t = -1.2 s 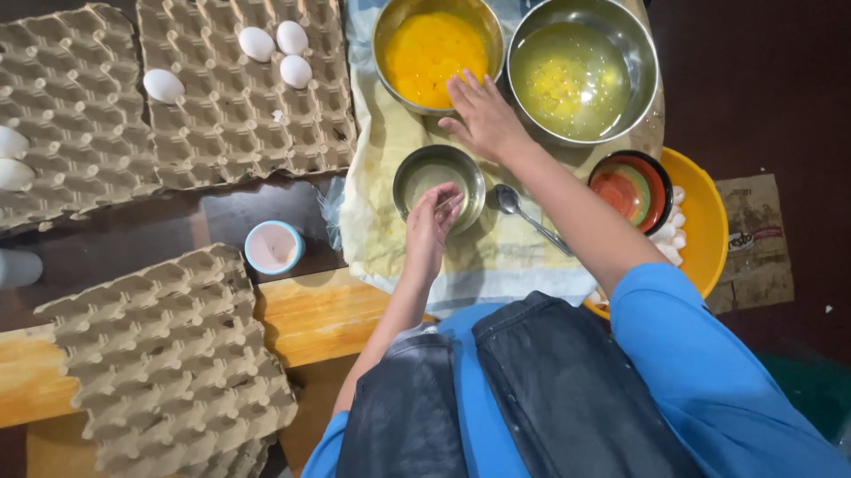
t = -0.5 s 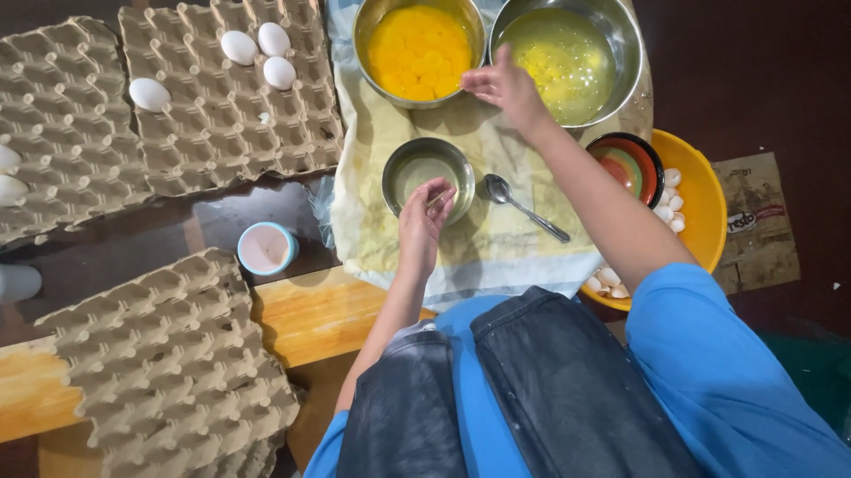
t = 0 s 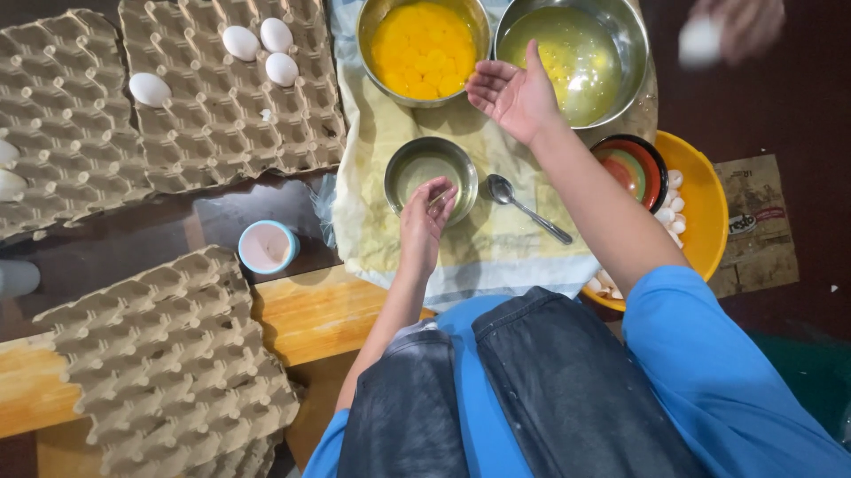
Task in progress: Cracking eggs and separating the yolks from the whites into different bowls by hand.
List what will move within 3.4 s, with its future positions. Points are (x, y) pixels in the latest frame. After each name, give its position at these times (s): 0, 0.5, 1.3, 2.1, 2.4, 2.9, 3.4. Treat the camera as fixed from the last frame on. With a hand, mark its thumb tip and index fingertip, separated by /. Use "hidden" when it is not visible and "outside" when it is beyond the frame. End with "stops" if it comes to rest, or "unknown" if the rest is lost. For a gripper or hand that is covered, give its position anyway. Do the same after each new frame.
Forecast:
left hand: (424, 189)/(442, 181) (419, 188)/(438, 180) (418, 202)/(435, 193) (458, 143)/(480, 131) (453, 176)/(454, 163) (484, 152)/(457, 116) (530, 185)/(497, 157)
right hand: (535, 42)/(481, 70) (523, 31)/(494, 92) (517, 80)/(476, 96) (599, 115)/(572, 160) (718, 148)/(699, 185) outside outside

